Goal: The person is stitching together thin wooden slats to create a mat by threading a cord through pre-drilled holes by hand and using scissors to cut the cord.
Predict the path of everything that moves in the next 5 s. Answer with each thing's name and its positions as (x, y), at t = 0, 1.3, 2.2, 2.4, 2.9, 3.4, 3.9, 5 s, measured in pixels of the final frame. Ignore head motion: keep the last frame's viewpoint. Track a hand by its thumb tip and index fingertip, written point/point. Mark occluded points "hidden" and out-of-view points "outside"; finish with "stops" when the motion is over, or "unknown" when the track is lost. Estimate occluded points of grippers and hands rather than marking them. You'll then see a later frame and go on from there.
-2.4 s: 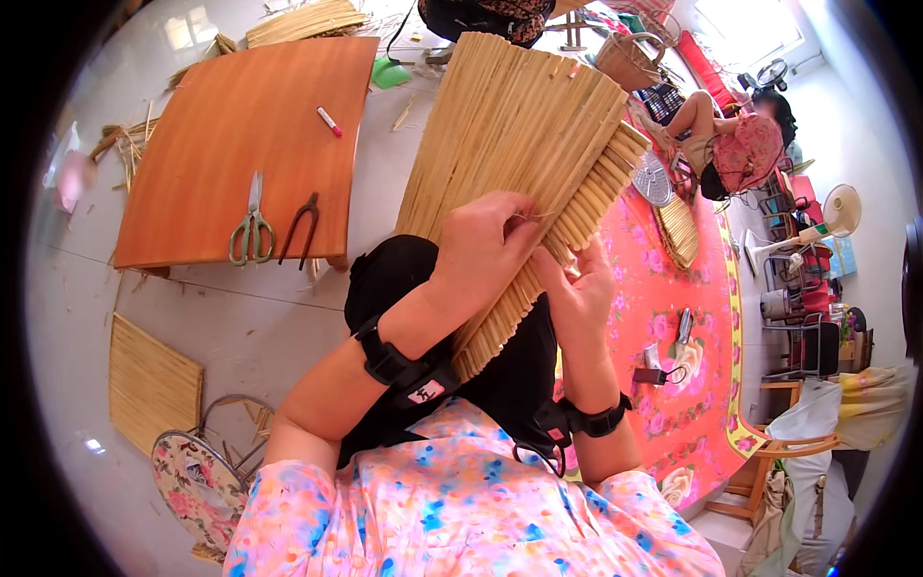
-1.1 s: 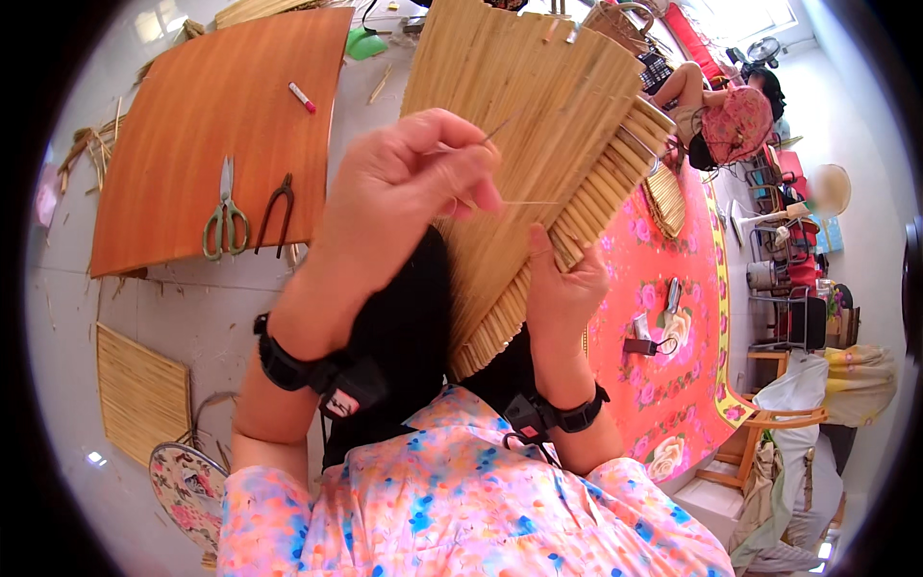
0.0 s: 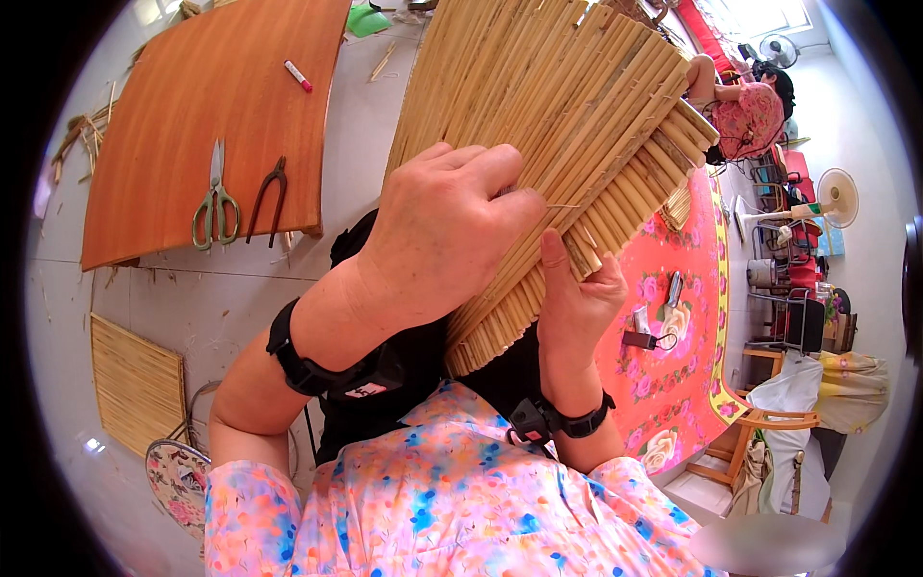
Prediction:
wooden slat mat: (541, 137) (460, 113) (462, 105) (461, 104) (463, 107) (466, 107) (466, 106) (482, 90)
needle with thin cord: (551, 205) hidden hidden hidden hidden hidden (470, 206) (526, 193)
left hand: (507, 217)/(531, 199) (388, 214)/(399, 195) (348, 232)/(342, 234) (348, 238)/(338, 243) (360, 236)/(363, 237) (373, 230)/(374, 233) (448, 238)/(422, 200) (470, 217)/(474, 193)
right hand: (547, 232)/(560, 217) (440, 287)/(496, 192) (443, 295)/(493, 189) (444, 294)/(491, 191) (439, 293)/(494, 184) (444, 292)/(497, 186) (446, 297)/(501, 187) (460, 262)/(506, 181)

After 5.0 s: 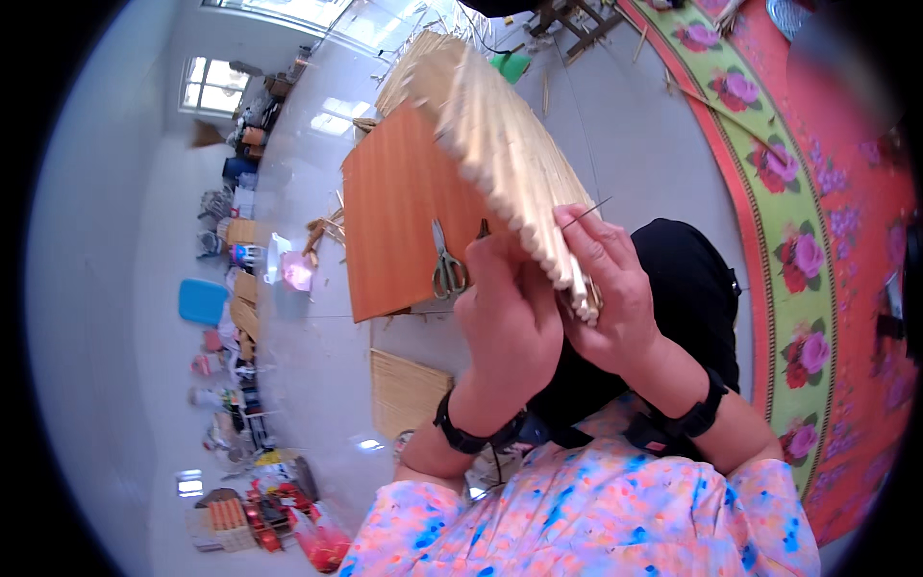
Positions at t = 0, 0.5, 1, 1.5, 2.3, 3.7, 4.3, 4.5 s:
wooden slat mat: (498, 151) (600, 151) (588, 170) (651, 100) (661, 179) (695, 266) (701, 262) (698, 278)
dark metal pliers: (483, 229) (483, 229) (483, 229) (483, 229) (483, 229) (488, 235) (482, 228) (513, 242)
left hand: (532, 260)/(514, 244) (501, 186)/(435, 125) (533, 67)/outside (597, 5)/outside (642, 236)/(616, 218) (495, 252)/(478, 241) (481, 238)/(492, 239) (521, 293)/(534, 280)
right hand: (563, 292)/(559, 213) (634, 215)/(636, 169) (650, 193)/(647, 161) (806, 119)/(822, 93) (712, 115)/(687, 139) (739, 279)/(756, 295) (732, 294)/(754, 331) (739, 287)/(751, 331)

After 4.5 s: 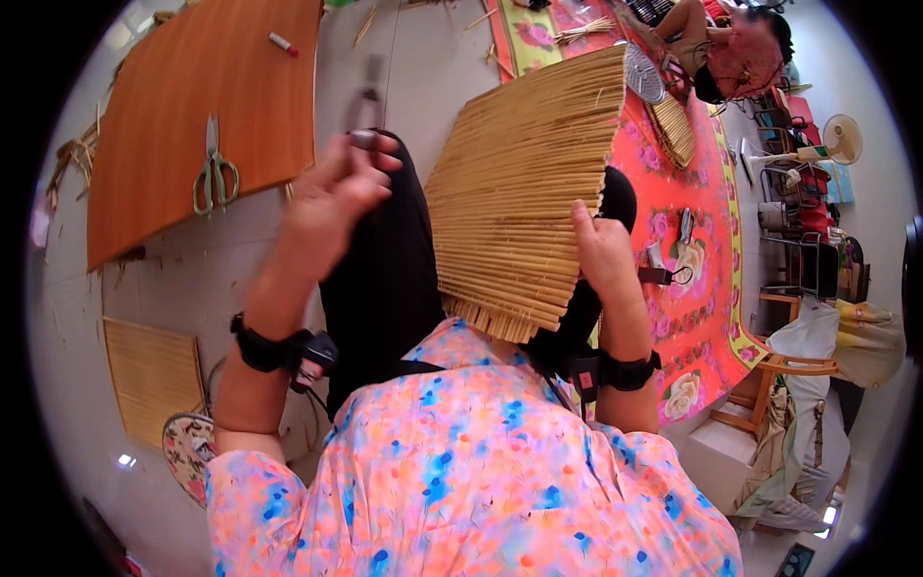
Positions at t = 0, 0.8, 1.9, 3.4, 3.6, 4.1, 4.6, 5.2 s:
wooden slat mat: (525, 195) (520, 189) (502, 144) stops
needle with thin cord: hidden (560, 223) (493, 174) (552, 203) (539, 197) (614, 149) (570, 162) (593, 151)
dark metal pliers: (366, 113) (528, 252) (467, 216) (287, 136) (285, 138) (277, 144) stops
left hand: (369, 169)/(383, 158) (508, 296)/(509, 284) (449, 282)/(429, 279) (293, 160)/(276, 143) (303, 136)/(289, 117) (525, 213)/(520, 183) (529, 175)/(531, 170) (533, 198)/(531, 182)
right hand: (574, 202)/(571, 243) (565, 211)/(569, 242) (553, 183)/(569, 157) (564, 192)/(561, 192) (560, 177)/(554, 180) (613, 165)/(605, 159) (573, 171)/(568, 160) (585, 158)/(580, 143)

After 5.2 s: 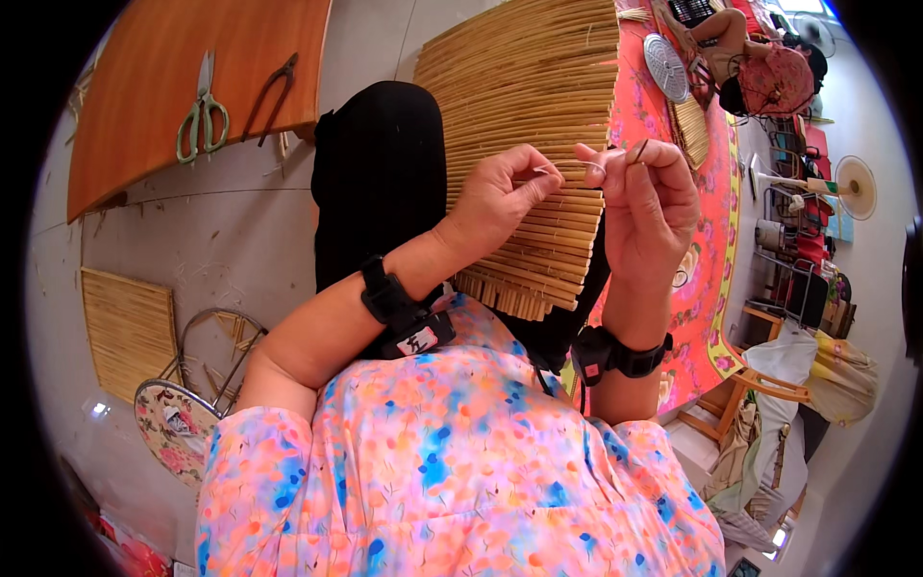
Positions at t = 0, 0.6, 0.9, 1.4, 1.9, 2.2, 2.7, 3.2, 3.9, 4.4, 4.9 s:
wooden slat mat: (531, 127) (531, 127) (531, 127) (531, 127) (531, 127) (531, 127) (531, 127) (531, 127) (531, 127) (476, 99) (465, 98)
needle with thin cord: (637, 154) (609, 184) (579, 189) (586, 196) (523, 274) (470, 243) (480, 212) (501, 132) (435, 126) (438, 126) (422, 124)
left hand: (557, 187)/(557, 169) (532, 187)/(539, 166) (561, 175)/(576, 145) (544, 188)/(529, 189) (532, 159)/(530, 170) (489, 153)/(494, 126) (412, 217)/(429, 202) (468, 137)/(466, 149) (435, 140)/(434, 142) (437, 143)/(439, 145) (426, 141)/(426, 139)
right hand: (635, 164)/(634, 147) (622, 185)/(620, 175) (590, 188)/(592, 176) (608, 202)/(606, 193) (559, 264)/(569, 259) (529, 247)/(543, 244) (486, 227)/(508, 208) (552, 161)/(529, 166) (421, 154)/(412, 149) (431, 146)/(431, 145) (427, 155)/(430, 145)

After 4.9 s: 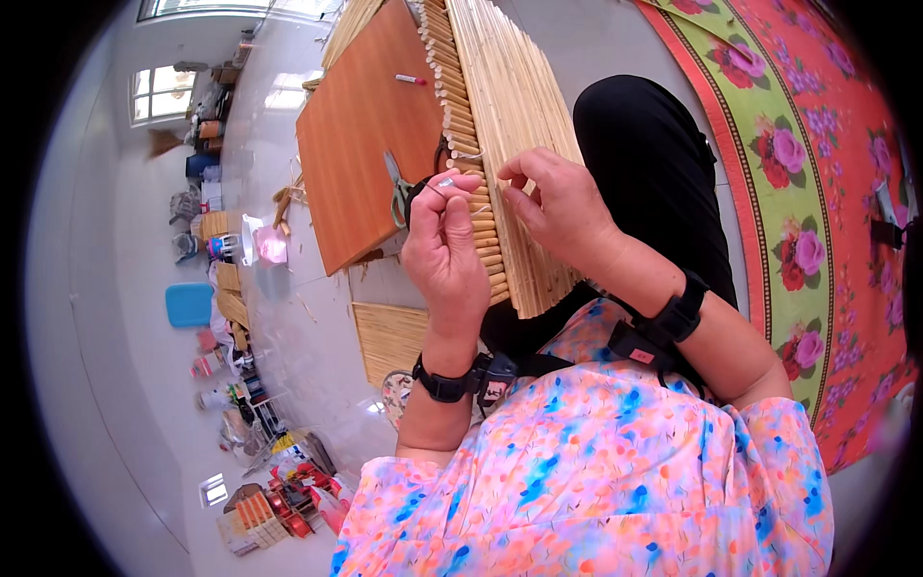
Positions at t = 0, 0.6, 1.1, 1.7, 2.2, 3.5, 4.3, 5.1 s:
wooden slat mat: (505, 133) (509, 139) (500, 138) (493, 134) (493, 134) (493, 134) (482, 125) (489, 121)
needle with thin cord: (437, 192) (423, 197) (455, 223) (438, 230) (448, 249) (476, 226) stops
green-handled scissors: (398, 188) (398, 188) (398, 188) (398, 188) (398, 188) (403, 189) (381, 198) (411, 136)
left hand: (455, 196)/(465, 191) (428, 202)/(423, 187) (455, 216)/(452, 208) (447, 243)/(444, 236) (423, 236)/(427, 233) (418, 197)/(395, 191) (308, 207)/(370, 162) (354, 105)/(412, 105)
right hand: (512, 188)/(513, 178) (515, 191)/(521, 179) (528, 188)/(527, 179) (472, 256)/(468, 229) (475, 229)/(476, 224) (556, 243)/(548, 213) (546, 307)/(514, 278) (550, 306)/(532, 289)

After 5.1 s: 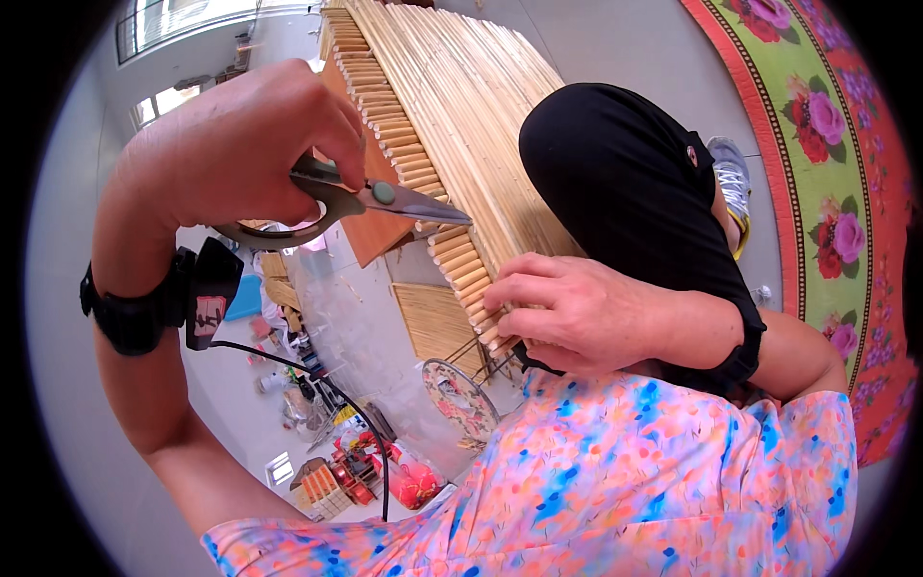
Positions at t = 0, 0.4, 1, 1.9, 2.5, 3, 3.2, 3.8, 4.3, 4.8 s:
wooden slat mat: (454, 151) (453, 156) (443, 173) (475, 189) (501, 172) (514, 150) (525, 144) (575, 129) (553, 129) (528, 137)
needle with thin cord: (467, 256) (467, 256) (467, 256) (467, 256) (467, 256) (498, 233) (513, 222) (511, 243) (514, 205) (484, 229)
green-handled scissors: (372, 195) (373, 191) (376, 233) (356, 180) (411, 156) (382, 225) stops
left hand: (293, 206)/(349, 187) (308, 191)/(354, 171) (330, 249)/(350, 229) (356, 199)/(351, 179) (426, 158)/(420, 150) (509, 237)/(492, 217) (533, 259)/(519, 227) (504, 225)/(489, 212) (523, 207)/(516, 197) (485, 233)/(485, 235)
right hand: (539, 346)/(516, 334) (538, 347)/(522, 337) (535, 335)/(519, 325) (540, 255)/(524, 235) (520, 204)/(532, 210) (537, 187)/(535, 188) (554, 184)/(548, 182) (613, 172)/(601, 159) (593, 167)/(577, 164) (550, 161)/(552, 159)

